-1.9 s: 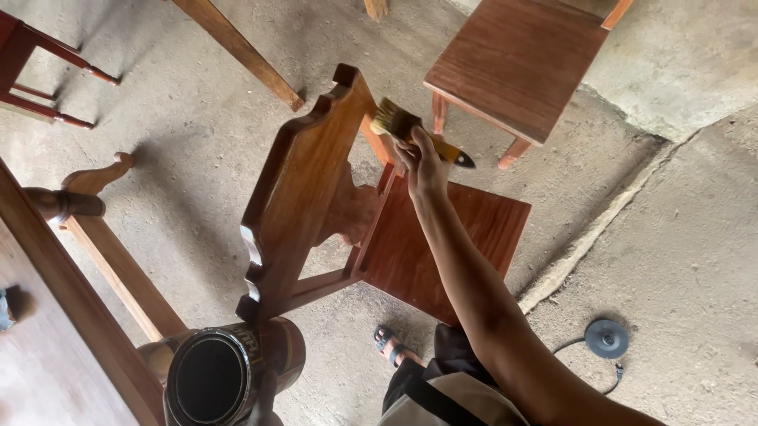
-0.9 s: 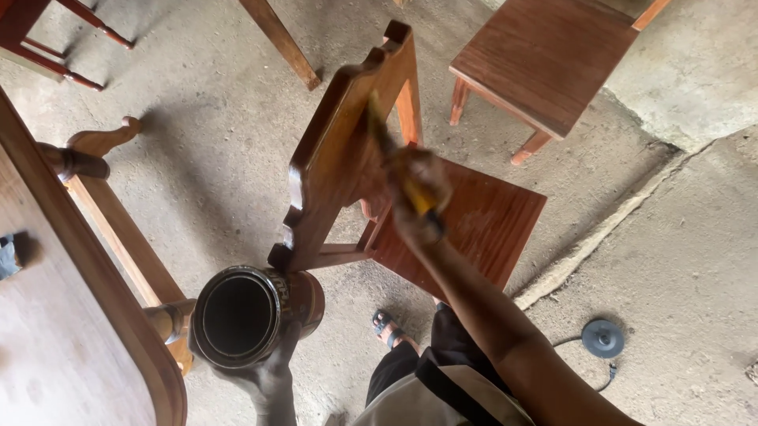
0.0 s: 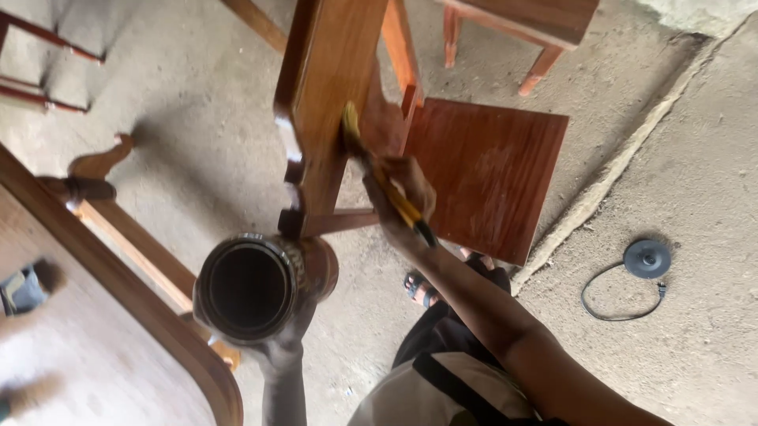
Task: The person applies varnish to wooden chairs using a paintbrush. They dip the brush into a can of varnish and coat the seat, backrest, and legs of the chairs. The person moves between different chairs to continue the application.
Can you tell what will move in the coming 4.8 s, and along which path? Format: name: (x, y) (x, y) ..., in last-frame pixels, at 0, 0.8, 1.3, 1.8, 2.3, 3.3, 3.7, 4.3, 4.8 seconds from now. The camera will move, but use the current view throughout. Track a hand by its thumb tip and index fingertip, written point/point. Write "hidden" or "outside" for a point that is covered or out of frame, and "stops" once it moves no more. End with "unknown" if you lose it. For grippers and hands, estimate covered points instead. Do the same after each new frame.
yellow-handled paintbrush: (386, 181) (379, 233) (379, 254) (372, 259) (374, 250) (297, 199) (250, 193) (234, 153) (252, 151)
open metal varnish can: (263, 284) (252, 274) (247, 268) (245, 269) (248, 273) (259, 282) (258, 283) (258, 288) (258, 290)
left hand: (309, 299)/(207, 286) (300, 299)/(201, 260) (295, 303)/(196, 262) (301, 291)/(214, 246) (299, 301)/(208, 255) (304, 300)/(214, 277) (307, 300)/(219, 273) (310, 294)/(213, 278) (312, 300)/(216, 279)
right hand: (375, 169)/(383, 167) (378, 238)/(378, 230) (366, 255)/(372, 245) (354, 257)/(358, 250) (360, 249)/(363, 247) (281, 202)/(297, 195) (261, 193)/(269, 192) (252, 157)/(254, 158) (260, 152)/(270, 152)

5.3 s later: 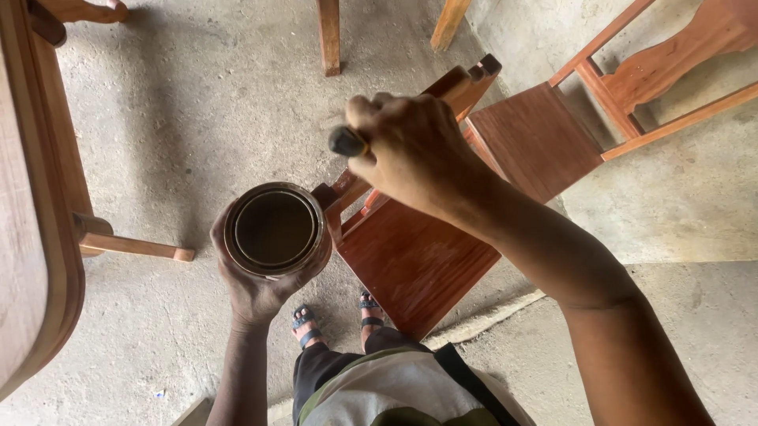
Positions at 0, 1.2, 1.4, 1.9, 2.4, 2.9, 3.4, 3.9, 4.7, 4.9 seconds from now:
yellow-handled paintbrush: (353, 144) (380, 93) (389, 39) (409, 134) (385, 234) (358, 257) (362, 239) (354, 243) (378, 227) (356, 247)
open metal varnish can: (276, 231) (285, 237) (285, 238) (270, 278) (264, 295) (288, 274) (300, 275) (291, 296) stops
left hand: (318, 264)/(239, 203) (331, 263)/(246, 219) (327, 269)/(245, 218) (308, 296)/(234, 258) (296, 307)/(232, 285) (308, 277)/(261, 272) (314, 277)/(275, 274) (308, 297)/(265, 296) stops
right hand: (361, 142)/(367, 146) (377, 115)/(391, 109) (379, 106)/(391, 99) (398, 129)/(412, 126) (362, 235)/(372, 229) (355, 253)/(357, 252) (356, 246)/(359, 244) (348, 240)/(354, 244) (359, 227)/(362, 230) (350, 242)/(356, 247)

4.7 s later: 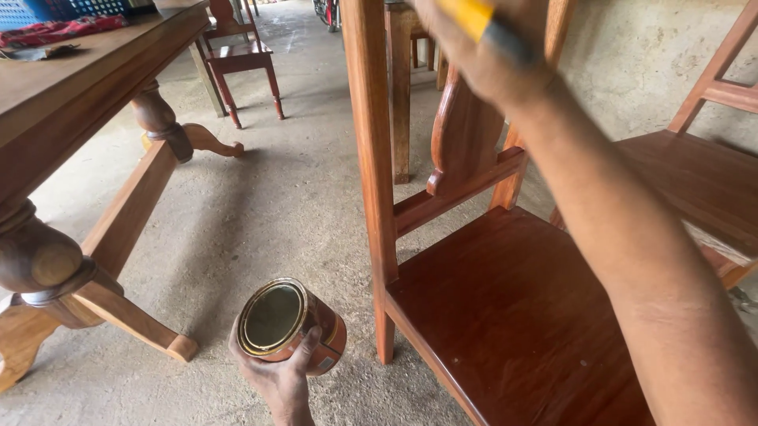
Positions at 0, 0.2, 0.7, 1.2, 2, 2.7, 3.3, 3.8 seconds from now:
yellow-handled paintbrush: (456, 6) (413, 156) (431, 122) (387, 121) (330, 120) (369, 227) (482, 225) (459, 231)
open metal varnish can: (290, 325) (290, 326) (288, 327) (291, 327) (275, 329) (244, 348) (350, 319) (384, 313)
left hand: (317, 329)/(247, 317) (316, 331)/(246, 317) (315, 330)/(245, 315) (325, 330)/(263, 310) (304, 338)/(240, 320) (280, 348)/(201, 352) (376, 331)/(309, 302) (411, 326)/(345, 291)
right hand: (417, 18)/(422, 26) (400, 149)/(411, 147) (414, 141)/(419, 134) outside (343, 168)/(361, 171) (365, 230)/(373, 230) (471, 223)/(482, 230) (446, 228)/(454, 229)

